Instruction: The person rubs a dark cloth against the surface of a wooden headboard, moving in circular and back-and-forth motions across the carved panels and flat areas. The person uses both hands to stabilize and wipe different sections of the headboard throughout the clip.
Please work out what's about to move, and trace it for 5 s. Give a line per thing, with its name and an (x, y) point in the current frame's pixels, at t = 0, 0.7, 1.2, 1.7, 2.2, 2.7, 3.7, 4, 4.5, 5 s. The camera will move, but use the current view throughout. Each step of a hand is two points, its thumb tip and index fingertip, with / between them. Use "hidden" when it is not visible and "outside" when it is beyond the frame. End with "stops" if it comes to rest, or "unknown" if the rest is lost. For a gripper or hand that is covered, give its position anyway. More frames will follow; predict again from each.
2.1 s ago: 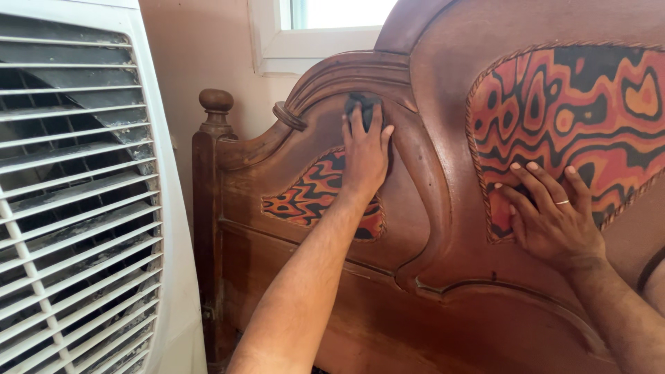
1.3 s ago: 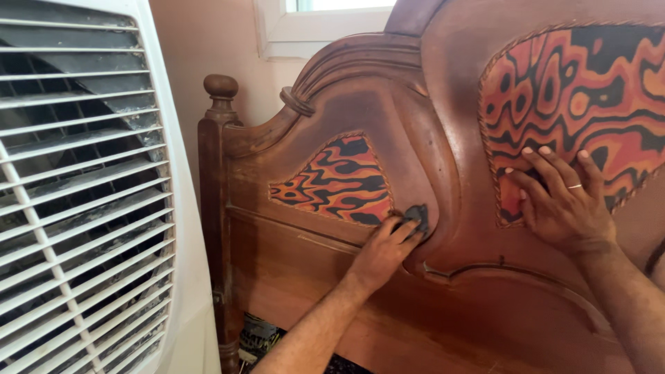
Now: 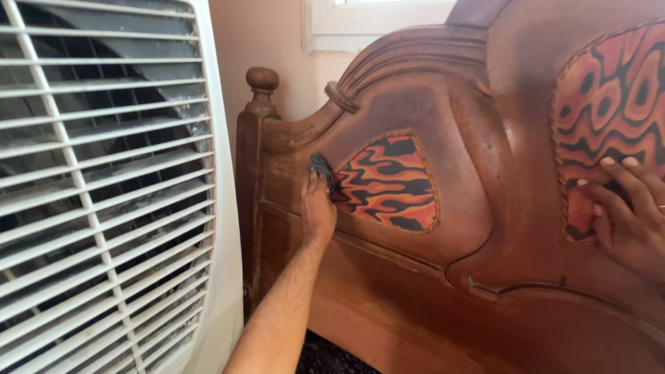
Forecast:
dark cloth: (321, 170) (401, 159) (403, 161) (399, 160) (407, 162) (401, 157) (284, 116) (267, 120) (291, 193) (333, 215)
left hand: (324, 197)/(325, 173) (439, 230)/(423, 175) (442, 233)/(422, 172) (436, 237)/(422, 177) (443, 231)/(424, 172) (390, 195)/(407, 172) (297, 129)/(289, 113) (272, 145)/(270, 120) (297, 210)/(295, 190) (347, 223)/(342, 218)
right hand: (599, 198)/(585, 178) (585, 205)/(578, 180) (540, 301)/(531, 283) (451, 320)/(444, 291) (456, 179)/(454, 149) (465, 173)/(461, 135) (457, 167)/(455, 132) (452, 164)/(450, 130) (463, 167)/(456, 131) (469, 171)/(461, 135)

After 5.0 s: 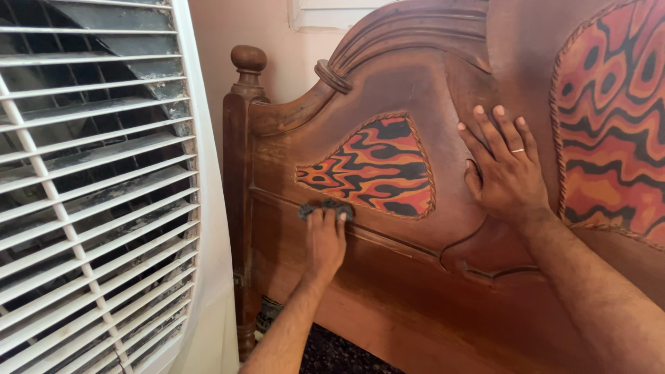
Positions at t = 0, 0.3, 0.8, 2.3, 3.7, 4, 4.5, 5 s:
dark cloth: (326, 210) (311, 197) (317, 201) (400, 227) (284, 153) (312, 135) (294, 142) (389, 88)
left hand: (341, 218)/(336, 213) (309, 196)/(300, 191) (309, 203)/(305, 190) (393, 249)/(407, 239) (287, 156)/(273, 139) (318, 158)/(313, 134) (303, 157)/(290, 141) (400, 107)/(387, 76)
right hand: (470, 163)/(463, 125) (469, 163)/(458, 130) (471, 163)/(458, 136) (475, 165)/(463, 138) (474, 153)/(462, 131) (475, 154)/(464, 133) (473, 154)/(463, 133) (474, 161)/(462, 138)

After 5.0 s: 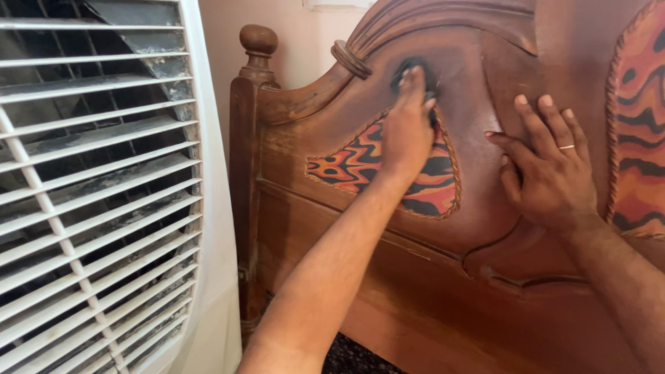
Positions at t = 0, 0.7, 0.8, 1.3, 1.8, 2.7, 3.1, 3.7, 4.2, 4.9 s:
dark cloth: (415, 79) (483, 157) (461, 133) (329, 179) (433, 180) (380, 152) (316, 152) (364, 129) (453, 140) (455, 98)
left hand: (426, 99)/(414, 66) (455, 194)/(490, 164) (436, 181)/(461, 141) (326, 202)/(329, 171) (419, 214)/(436, 182) (371, 184)/(395, 153) (321, 176)/(313, 146) (365, 158)/(362, 125) (442, 188)/(456, 149) (434, 147)/(460, 105)
right hand: (507, 159)/(494, 135) (513, 158)/(538, 108) (513, 158)/(539, 107) (511, 160)/(537, 108) (511, 160)/(537, 108) (510, 160)/(536, 107) (512, 160)/(538, 106) (512, 159)/(538, 106) (509, 161)/(535, 107) (506, 161)/(533, 105)

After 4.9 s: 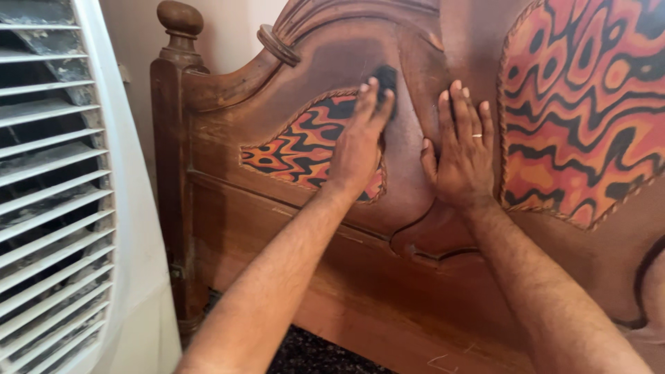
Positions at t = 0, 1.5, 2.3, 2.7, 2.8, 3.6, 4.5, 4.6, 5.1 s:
dark cloth: (383, 85) (339, 212) (236, 178) (279, 195) (290, 201) (400, 213) outside outside (435, 157)
left hand: (367, 132)/(388, 92) (317, 235)/(338, 213) (230, 194)/(236, 179) (281, 230)/(280, 197) (295, 237)/(293, 202) (400, 211)/(404, 183) (423, 241)/(395, 129) (428, 238)/(392, 129) (419, 152)/(402, 96)
right hand: (427, 145)/(447, 94) (436, 147)/(453, 98) (430, 146)/(446, 98) (432, 148)/(449, 101) (434, 149)/(451, 102) (418, 237)/(420, 189) (440, 10)/outside (426, 36)/outside (460, 190)/(440, 170)

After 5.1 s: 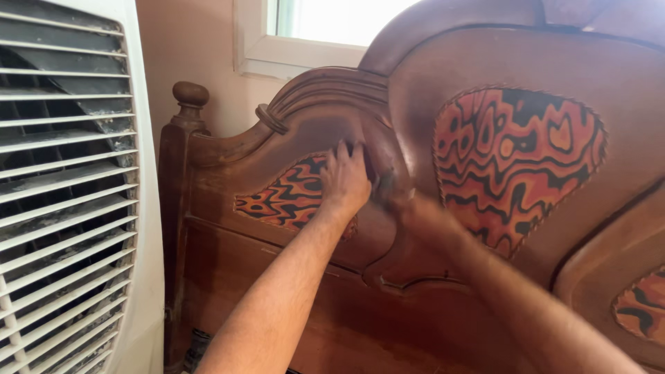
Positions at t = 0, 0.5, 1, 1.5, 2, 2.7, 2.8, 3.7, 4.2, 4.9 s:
dark cloth: (387, 190) (413, 198) (445, 179) (548, 138) (559, 118) (393, 90) (401, 88) (648, 95) (573, 166) (639, 137)
left hand: (371, 185)/(357, 147) (426, 156)/(389, 114) (406, 215)/(392, 122) (403, 217)/(395, 124) (403, 216)/(397, 125) (406, 213)/(401, 126) (407, 214)/(400, 126) (397, 216)/(394, 127) (395, 182)/(411, 132) (398, 184)/(412, 131)
right hand: (406, 214)/(391, 200) (438, 224)/(415, 205) (462, 206)/(443, 194) (557, 185)/(542, 153) (555, 164)/(554, 133) (419, 110)/(398, 87) (432, 103)/(411, 80) (662, 143)/(662, 89) (584, 213)/(583, 169) outside/(664, 80)

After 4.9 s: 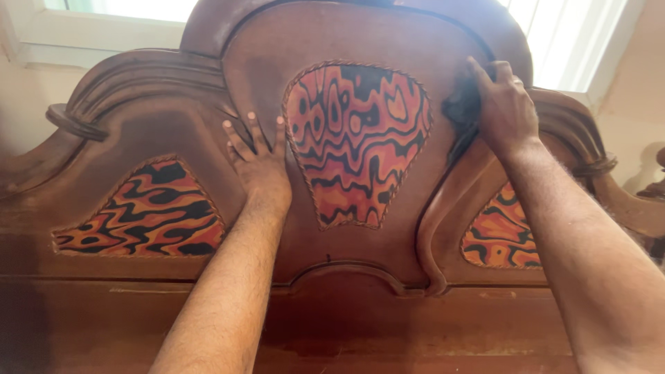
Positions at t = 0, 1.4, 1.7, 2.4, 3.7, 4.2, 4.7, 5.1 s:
dark cloth: (463, 108) (408, 181) (379, 221) (502, 123) (432, 255) (383, 220) (397, 258) (378, 196)
right hand: (493, 99)/(473, 59) (404, 199)/(414, 157) (369, 241)/(374, 208) (497, 135)/(493, 112) (433, 280)/(427, 259) (404, 236)/(390, 214) (416, 283)/(395, 265) (392, 216)/(381, 200)

